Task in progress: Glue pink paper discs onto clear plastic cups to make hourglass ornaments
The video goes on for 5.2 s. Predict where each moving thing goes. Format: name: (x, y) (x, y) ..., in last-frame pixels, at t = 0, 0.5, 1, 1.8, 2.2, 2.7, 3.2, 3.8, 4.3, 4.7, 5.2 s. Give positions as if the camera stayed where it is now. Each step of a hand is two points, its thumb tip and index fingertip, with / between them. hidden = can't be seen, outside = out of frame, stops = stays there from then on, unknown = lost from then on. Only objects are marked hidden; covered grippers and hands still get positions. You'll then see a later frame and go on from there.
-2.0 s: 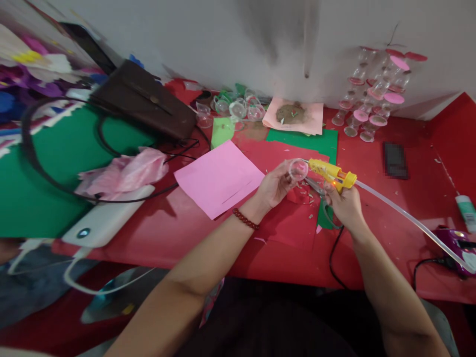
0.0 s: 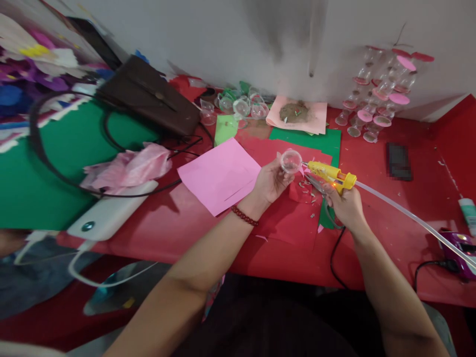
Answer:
clear plastic cup hourglass: (291, 163) (289, 160) (289, 160) (289, 160) (292, 160) (295, 162) (299, 165) (302, 169) (302, 169) (299, 167) (296, 162)
yellow hot glue gun: (332, 176) (330, 178) (328, 179) (325, 182) (324, 183) (324, 183) (327, 182) (331, 180) (332, 180) (328, 182) (326, 183)
left hand: (284, 152)/(286, 161) (282, 155)/(284, 160) (282, 154)/(282, 160) (283, 153)/(283, 159) (286, 150)/(283, 162) (288, 153)/(291, 158) (289, 157)/(292, 164) (294, 159)/(299, 165) (295, 160)/(300, 163) (291, 158)/(298, 161) (288, 154)/(290, 159)
right hand: (322, 180)/(328, 197) (319, 182)/(329, 199) (316, 184)/(328, 202) (312, 188)/(317, 197) (311, 190)/(314, 194) (311, 189)/(316, 197) (313, 188)/(324, 202) (317, 186)/(325, 200) (317, 185)/(326, 201) (314, 187)/(325, 202) (312, 188)/(318, 198)

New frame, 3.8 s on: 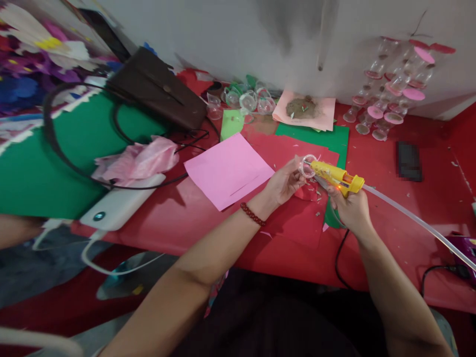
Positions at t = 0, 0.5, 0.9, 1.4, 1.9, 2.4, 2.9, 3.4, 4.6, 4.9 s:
clear plastic cup hourglass: (308, 167) (308, 167) (306, 164) (302, 159) (298, 155) (298, 154) (296, 152) (295, 153) (303, 156) (310, 162)
left hand: (301, 155)/(306, 162) (302, 157)/(307, 160) (297, 154)/(305, 158) (294, 150)/(296, 156) (289, 146)/(287, 158) (291, 149)/(290, 150) (288, 150)/(287, 150) (286, 146)/(288, 151) (290, 149)/(297, 152) (298, 154)/(306, 156)

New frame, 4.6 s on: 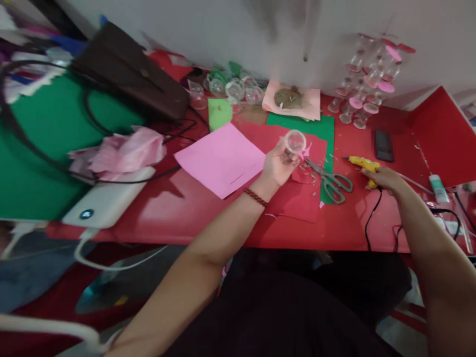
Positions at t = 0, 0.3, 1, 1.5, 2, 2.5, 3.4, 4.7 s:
clear plastic cup hourglass: (295, 143) (302, 147) (193, 128) (216, 145) (223, 165) (234, 172) (234, 173) (291, 139)
small pink paper rectangle: (234, 168) (234, 168) (234, 168) (234, 168) (234, 168) (234, 168) (234, 168) (295, 125)
left hand: (283, 136)/(290, 139) (291, 141)/(299, 142) (178, 113)/(196, 120) (221, 148)/(217, 138) (229, 171)/(230, 160) (236, 177)/(237, 169) (236, 179)/(237, 171) (298, 144)/(294, 132)

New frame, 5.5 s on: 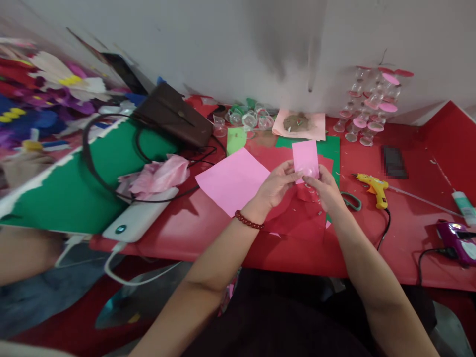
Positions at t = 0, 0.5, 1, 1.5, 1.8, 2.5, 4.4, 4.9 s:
clear plastic cup hourglass: (306, 176) (298, 170) (296, 172) (300, 174) (301, 174) (302, 174) (306, 189) (307, 189)
small pink paper rectangle: (305, 162) (293, 159) (292, 161) (293, 162) (293, 161) (296, 161) (305, 180) (306, 179)
left hand: (305, 172)/(303, 164) (298, 167)/(292, 161) (294, 163)/(291, 163) (300, 165)/(295, 169) (302, 166)/(296, 169) (307, 172)/(300, 168) (303, 183)/(301, 182) (302, 187)/(305, 171)
right hand: (301, 176)/(307, 170) (299, 179)/(308, 169) (299, 181)/(303, 173) (296, 177)/(301, 182) (297, 177)/(302, 181) (308, 177)/(309, 177) (311, 184)/(307, 185) (311, 181)/(315, 186)

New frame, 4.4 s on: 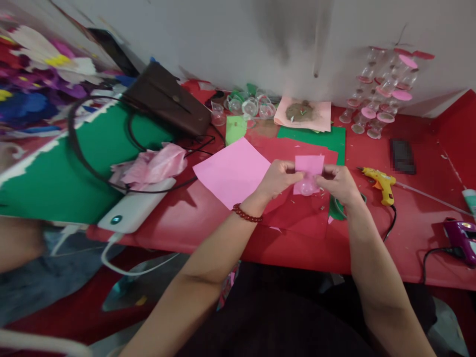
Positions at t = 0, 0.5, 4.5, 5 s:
clear plastic cup hourglass: (309, 183) (310, 183) (305, 168) (309, 169)
small pink paper rectangle: (309, 174) (310, 173) (310, 158) (315, 158)
left hand: (306, 177)/(304, 176) (305, 181)/(309, 164) (299, 173)/(297, 154) (299, 173)/(298, 155)

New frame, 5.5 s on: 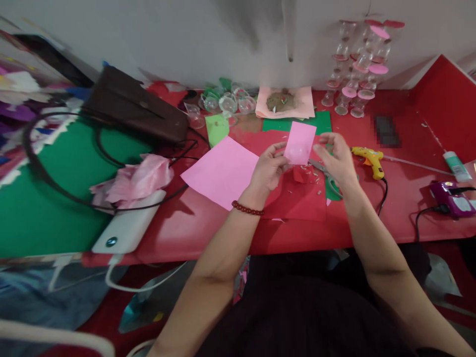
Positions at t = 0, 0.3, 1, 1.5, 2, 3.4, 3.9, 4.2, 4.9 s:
clear plastic cup hourglass: (297, 156) (301, 159) (300, 164) (299, 167) (299, 165) (300, 153) (302, 150) (301, 151) (298, 153)
small pink paper rectangle: (300, 143) (304, 146) (304, 152) (303, 156) (303, 154) (295, 141) (301, 137) (300, 138) (294, 141)
left hand: (291, 162)/(286, 145) (294, 164)/(295, 149) (289, 163)/(296, 158) (294, 162)/(292, 166) (294, 157)/(293, 161) (299, 146)/(298, 150) (300, 156)/(300, 149) (297, 157)/(297, 153) (298, 148)/(293, 149)
right hand: (317, 142)/(320, 135) (307, 158)/(308, 159) (307, 162)/(309, 163) (308, 162)/(307, 166) (306, 162)/(306, 164) (300, 159)/(304, 159) (303, 156)/(308, 158) (304, 158)/(308, 159) (298, 161)/(299, 165)

